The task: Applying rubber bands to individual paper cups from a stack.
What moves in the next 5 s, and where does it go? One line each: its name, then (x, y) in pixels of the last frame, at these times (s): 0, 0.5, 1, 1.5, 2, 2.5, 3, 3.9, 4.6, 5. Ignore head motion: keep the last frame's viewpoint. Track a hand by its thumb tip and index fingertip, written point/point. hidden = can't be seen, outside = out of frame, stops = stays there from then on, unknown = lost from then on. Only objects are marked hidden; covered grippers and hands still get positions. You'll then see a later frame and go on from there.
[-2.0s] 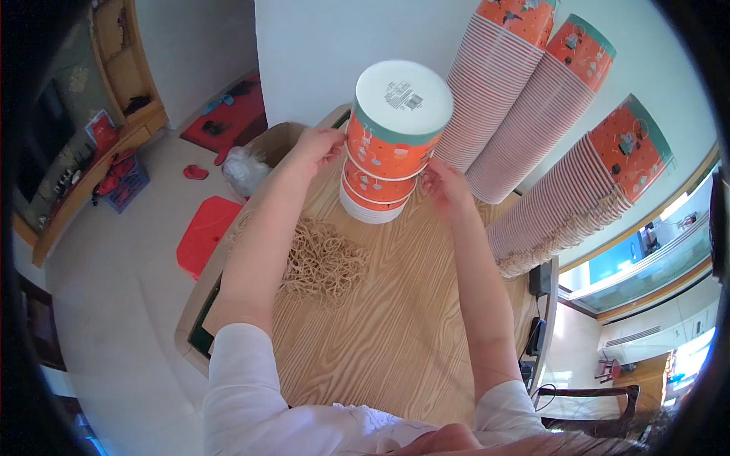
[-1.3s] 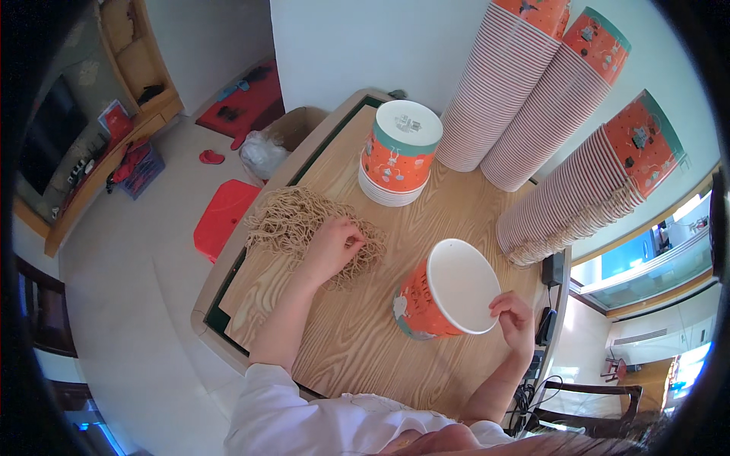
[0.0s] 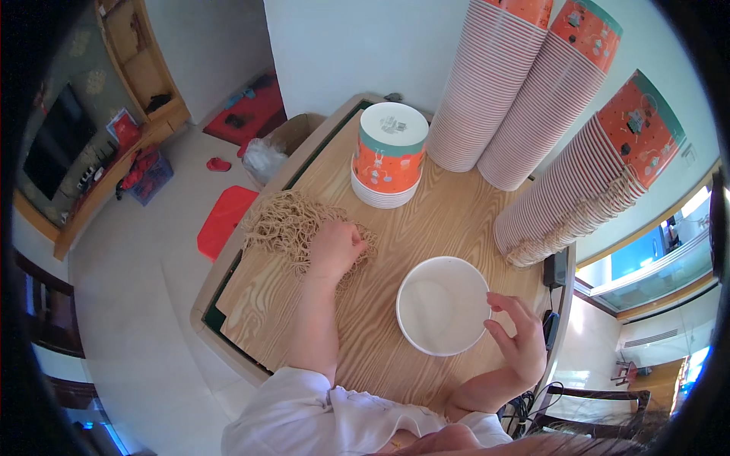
piece of tan twine: (360, 245) (339, 220) (462, 306) (464, 295) (459, 294) (514, 304) (460, 295) (475, 294) (481, 298) (486, 302)
left hand: (360, 244)/(354, 239) (336, 214)/(332, 214) (464, 314)/(467, 297) (456, 299)/(464, 285) (448, 292)/(451, 283) (340, 224)/(326, 200) (464, 305)/(463, 286) (465, 298)/(467, 288) (476, 302)/(480, 292) (482, 306)/(486, 298)
right hand: (487, 324)/(492, 297) (479, 320)/(484, 294) (446, 311)/(463, 282) (451, 296)/(459, 277) (467, 296)/(468, 284) (520, 291)/(522, 287) (469, 301)/(474, 290) (482, 293)/(488, 288) (483, 298)/(487, 296) (487, 298)/(490, 303)

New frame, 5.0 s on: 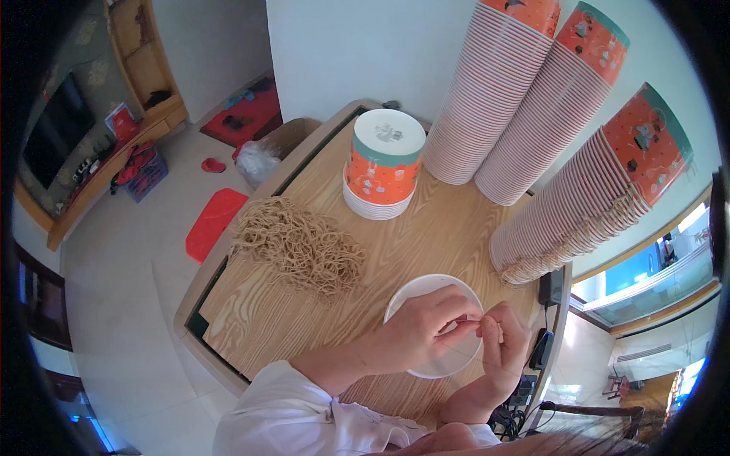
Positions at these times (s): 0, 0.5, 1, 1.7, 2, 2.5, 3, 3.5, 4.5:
orange paper cup with teal band: (435, 331) (435, 331) (435, 331) (421, 309) (420, 309) (421, 308) (421, 308) (420, 307) (422, 326)
piece of tan twine: (479, 325) (469, 324) (447, 311) (452, 297) (458, 286) (460, 283) (461, 284) (462, 286) (467, 302)
left hand: (475, 329)/(480, 321) (463, 325)/(467, 318) (441, 295)/(438, 291) (445, 295)/(444, 291) (453, 292)/(451, 288) (454, 289)/(453, 284) (456, 290)/(456, 285) (457, 289)/(454, 286) (460, 310)/(459, 304)
right hand: (481, 320)/(484, 325) (469, 326)/(477, 323) (479, 296)/(491, 276) (476, 304)/(476, 281) (476, 304)/(477, 280) (477, 305)/(477, 280) (477, 305)/(477, 281) (474, 313)/(475, 287) (473, 314)/(474, 287)

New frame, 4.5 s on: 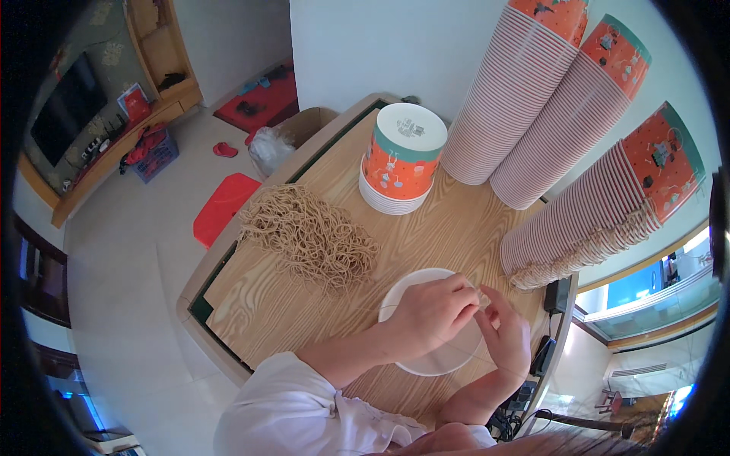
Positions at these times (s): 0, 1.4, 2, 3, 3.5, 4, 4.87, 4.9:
orange paper cup with teal band: (431, 325) (431, 325) (431, 325) (432, 301) (432, 302) (427, 289) (454, 282) (454, 282)
piece of tan twine: (479, 303) (487, 314) (481, 305) (477, 279) (478, 277) (472, 280) (479, 305) (479, 305)
left hand: (472, 311)/(472, 305) (479, 319)/(479, 312) (471, 307)/(470, 301) (467, 286)/(467, 282) (469, 285)/(468, 280) (469, 278)/(472, 273) (478, 302)/(477, 301) (479, 303)/(477, 302)
right hand: (482, 316)/(486, 289) (490, 313)/(491, 317) (485, 308)/(492, 298) (490, 309)/(493, 285) (489, 310)/(494, 286) (476, 315)/(486, 286) (475, 315)/(488, 296) (475, 315)/(487, 297)

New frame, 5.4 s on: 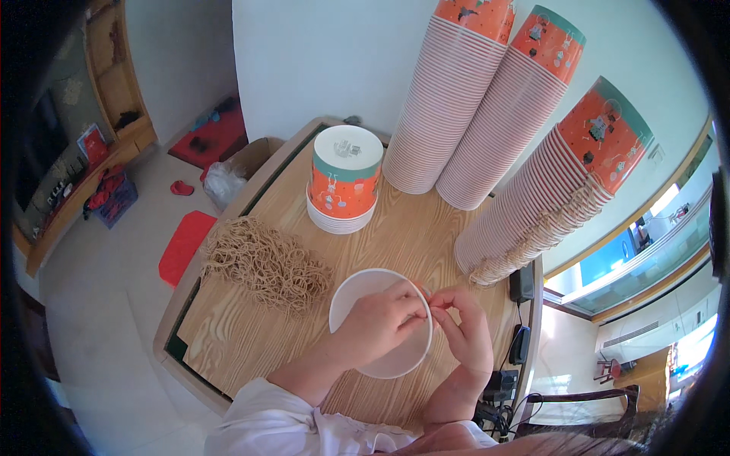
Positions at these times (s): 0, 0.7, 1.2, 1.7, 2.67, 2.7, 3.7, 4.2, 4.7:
orange paper cup with teal band: (382, 323) (392, 364) (418, 361) (417, 368) (402, 361) stops
piece of tan twine: (430, 306) (409, 317) (415, 316) (418, 324) (416, 316) (415, 316) (429, 315) (427, 314) (426, 309)
left hand: (424, 325)/(422, 318) (399, 317)/(397, 314) (404, 318)/(401, 313) (407, 327)/(416, 320) (409, 306)/(407, 310) (408, 307)/(407, 310) (415, 314)/(429, 309) (416, 315)/(430, 310) (416, 309)/(413, 310)
right hand: (435, 310)/(438, 304) (417, 310)/(418, 307) (419, 308)/(422, 304) (414, 317)/(415, 316) (418, 313)/(421, 309) (417, 314)/(420, 309) (429, 316)/(431, 310) (432, 312)/(435, 306) (435, 303)/(439, 297)

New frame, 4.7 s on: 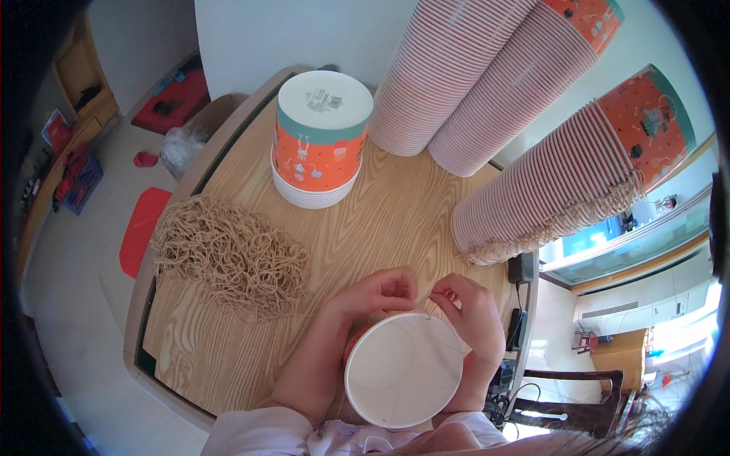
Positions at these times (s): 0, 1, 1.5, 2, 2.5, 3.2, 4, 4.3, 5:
orange paper cup with teal band: (404, 369) (407, 368) (408, 366) (406, 368) (407, 369) (407, 386) (395, 397) (393, 392) (391, 401)
piece of tan twine: (424, 306) (422, 300) (423, 306) (421, 300) (411, 302) (423, 317) (415, 343) (410, 336) (400, 335)
left hand: (412, 305)/(408, 305) (411, 289)/(427, 294) (415, 300)/(422, 299) (413, 299)/(415, 296) (408, 289)/(409, 287) (414, 299)/(414, 300) (398, 345)/(403, 343) (401, 329)/(405, 327) (396, 339)/(405, 330)
right hand: (435, 298)/(440, 291) (434, 306)/(438, 298) (429, 302)/(432, 294) (425, 295)/(422, 286) (435, 311)/(422, 305) (421, 329)/(415, 315) (420, 310)/(423, 306) (445, 330)/(431, 316) (417, 356)/(405, 348)

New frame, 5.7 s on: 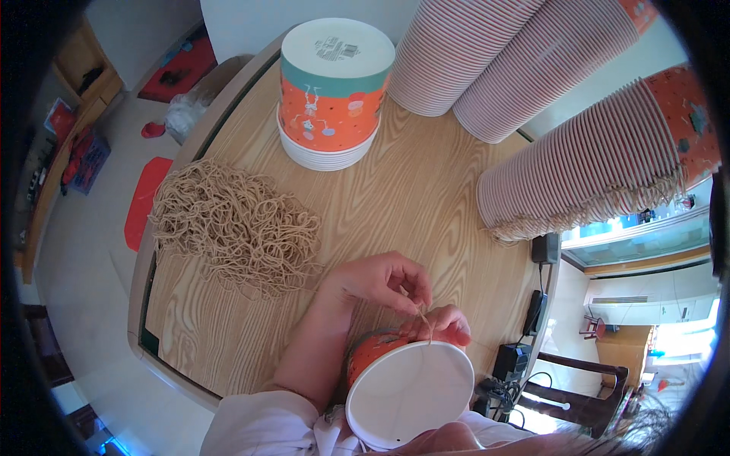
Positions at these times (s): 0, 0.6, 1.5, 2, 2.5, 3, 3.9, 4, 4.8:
piece of tan twine: (425, 321) (429, 316) (433, 310) (429, 316) (428, 310) (430, 317) (431, 324) (437, 327) (433, 335)
left hand: (411, 315)/(424, 304) (410, 305)/(420, 296) (427, 291)/(426, 290) (413, 301)/(415, 297) (419, 287)/(419, 282) (419, 314)/(427, 304) (420, 311)/(425, 308) (428, 311)/(433, 308) (383, 245)/(397, 239)
right hand: (433, 348)/(437, 326) (469, 330)/(439, 321) (419, 299)/(430, 292) (421, 307)/(425, 303) (427, 331)/(430, 323) (432, 321)/(433, 314) (430, 334)/(428, 324) (436, 338)/(434, 328) (456, 338)/(468, 320)

